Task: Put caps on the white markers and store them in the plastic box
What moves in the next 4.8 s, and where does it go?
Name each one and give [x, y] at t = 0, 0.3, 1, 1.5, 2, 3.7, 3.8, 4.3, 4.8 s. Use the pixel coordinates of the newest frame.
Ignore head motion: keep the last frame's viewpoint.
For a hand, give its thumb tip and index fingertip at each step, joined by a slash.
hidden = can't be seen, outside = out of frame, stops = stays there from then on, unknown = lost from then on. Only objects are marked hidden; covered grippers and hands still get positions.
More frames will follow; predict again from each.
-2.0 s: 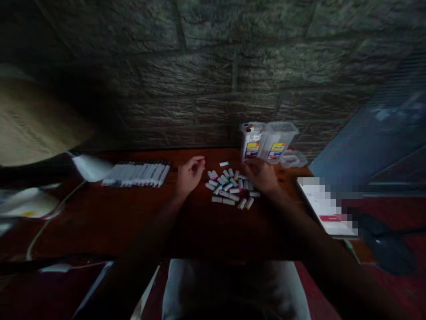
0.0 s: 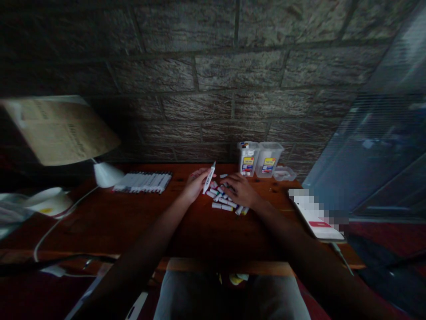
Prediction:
white marker: [209, 179] [204, 177] [207, 181] [207, 182] [210, 186] stops
left hand: [212, 170]/[212, 171] [207, 168]/[207, 167] [211, 172]/[208, 172] [212, 172]/[209, 173] [216, 178]/[214, 177] stops
right hand: [222, 188]/[219, 185] [215, 188]/[212, 184] [220, 190]/[222, 195] stops

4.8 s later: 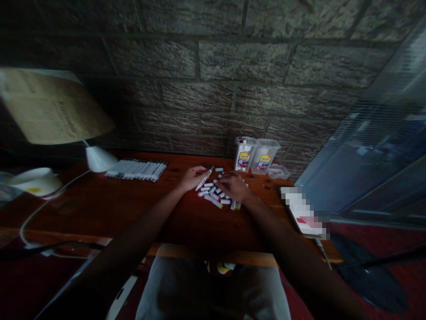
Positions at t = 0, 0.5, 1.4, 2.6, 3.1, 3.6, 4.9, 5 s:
white marker: [204, 180] [204, 176] [208, 180] [214, 179] [215, 184] [220, 178] [237, 176] [236, 177]
white marker cap with red end: hidden [220, 174] [229, 166] [224, 173] [227, 169] [227, 170] [235, 166] [234, 165]
left hand: [211, 172]/[209, 173] [210, 170]/[208, 168] [217, 179]/[215, 174] [219, 184]/[218, 178] [217, 177]/[216, 182] [189, 151]/[210, 160] [210, 170]/[209, 173] [211, 171]/[210, 174]
right hand: [215, 183]/[219, 189] [222, 177]/[220, 174] [233, 164]/[231, 163] [218, 178]/[217, 178] [222, 171]/[223, 177] [228, 164]/[228, 173] [235, 162]/[235, 165] [233, 162]/[234, 164]

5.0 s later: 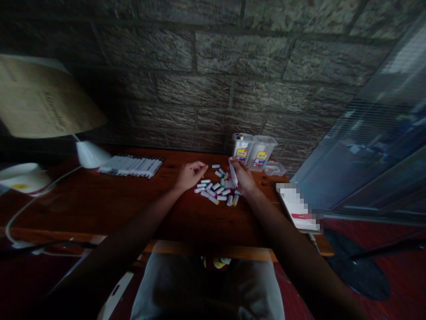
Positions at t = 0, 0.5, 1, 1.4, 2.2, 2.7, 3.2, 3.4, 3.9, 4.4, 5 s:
white marker: [233, 173] [237, 173] [237, 176] [237, 175] [209, 170] [202, 160] [201, 159] [196, 156] [206, 161] [210, 160] [227, 165]
white marker cap with red end: [231, 162] [235, 162] [235, 163] [235, 163] [220, 167] [212, 169] [213, 172] [207, 168] hidden hidden [218, 171]
left hand: [208, 167]/[207, 170] [208, 167]/[207, 171] [208, 169]/[208, 171] [209, 169]/[208, 171] [213, 174]/[217, 170] [214, 172]/[215, 169] [211, 168]/[209, 171] [206, 164]/[205, 166] [209, 171]/[208, 173] [211, 172]/[209, 174] [216, 179]/[217, 170]
right hand: [230, 158]/[231, 161] [234, 155]/[237, 158] [234, 158]/[234, 159] [234, 158]/[234, 158] [222, 164]/[228, 164] [214, 172]/[215, 171] [217, 171]/[216, 169] [218, 170]/[218, 169] [217, 172]/[216, 171] [216, 170]/[217, 165] [221, 162]/[221, 171]

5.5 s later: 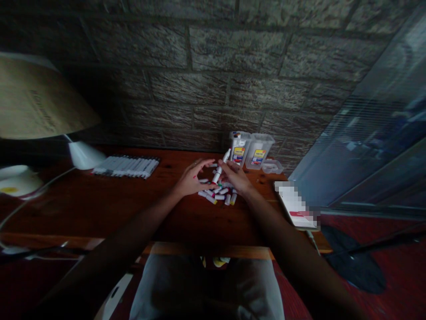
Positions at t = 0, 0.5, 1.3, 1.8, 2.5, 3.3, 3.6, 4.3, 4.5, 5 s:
white marker: [222, 165] [216, 166] [225, 158] [227, 159] [228, 158] [218, 163] [206, 166] [201, 165] [204, 167] [207, 168]
white marker cap with red end: [216, 179] [216, 183] [225, 173] hidden hidden [225, 173] [213, 180] [205, 176] [203, 175] [198, 173]
white marker cap with red end: hidden hidden hidden hidden hidden hidden hidden [229, 180] [230, 181] [230, 163]
left hand: [216, 188]/[216, 161] [218, 194]/[220, 160] [210, 170]/[209, 151] [204, 165]/[206, 163] [204, 164]/[207, 166] [205, 165]/[210, 166] [209, 168]/[211, 169] [204, 165]/[205, 170] [206, 169]/[206, 173] [210, 173]/[209, 168]
right hand: [218, 162]/[219, 168] [211, 169]/[210, 171] [224, 160]/[222, 163] [228, 154]/[224, 160] [230, 152]/[222, 161] [220, 161]/[216, 166] [210, 173]/[209, 167] [224, 187]/[221, 180] [225, 187]/[221, 181] [225, 167]/[227, 161]

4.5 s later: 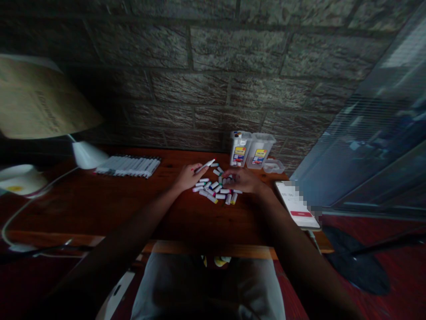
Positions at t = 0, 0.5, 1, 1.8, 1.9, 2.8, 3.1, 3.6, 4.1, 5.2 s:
white marker cap with red end: [230, 180] [231, 163] [228, 165] [225, 167] [224, 167] [225, 166] [225, 164] [225, 165] [224, 165] [224, 171]
right hand: [225, 187]/[222, 180] [226, 166]/[228, 160] [228, 160]/[228, 161] [227, 163]/[227, 162] [225, 164]/[226, 163] [223, 167]/[221, 165] [223, 169]/[223, 161] [224, 165]/[223, 165] [223, 165]/[222, 168] [217, 174]/[215, 169]

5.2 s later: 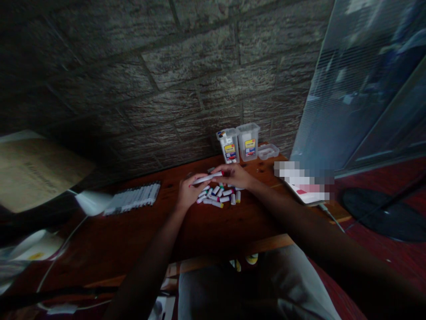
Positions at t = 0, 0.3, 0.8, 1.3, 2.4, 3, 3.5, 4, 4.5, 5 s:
white marker: [208, 178] [210, 176] [212, 172] [215, 173] [243, 166] [244, 167] [243, 169] [229, 168] [221, 177] [215, 169]
white marker cap with red end: [197, 182] [199, 182] [201, 180] [208, 184] [240, 181] [238, 182] [236, 184] [223, 182] [216, 193] [209, 178]
white marker cap with red end: [219, 174] [222, 172] [226, 160] [224, 159] [248, 149] [252, 149] [249, 151] [236, 155] [226, 160] [222, 160]
left hand: [208, 181]/[208, 177] [211, 181]/[209, 175] [209, 180]/[207, 175] [217, 190]/[214, 176] [194, 173]/[203, 173] [197, 173]/[204, 175] [197, 173]/[204, 176] [207, 179]/[209, 177] [218, 186]/[215, 174] [211, 181]/[210, 175]
right hand: [214, 180]/[211, 175] [214, 178]/[211, 173] [218, 167]/[220, 158] [219, 164]/[224, 154] [253, 139]/[246, 151] [251, 139]/[248, 151] [249, 140]/[246, 152] [239, 144]/[235, 151] [227, 153]/[223, 159] [223, 157]/[222, 156]

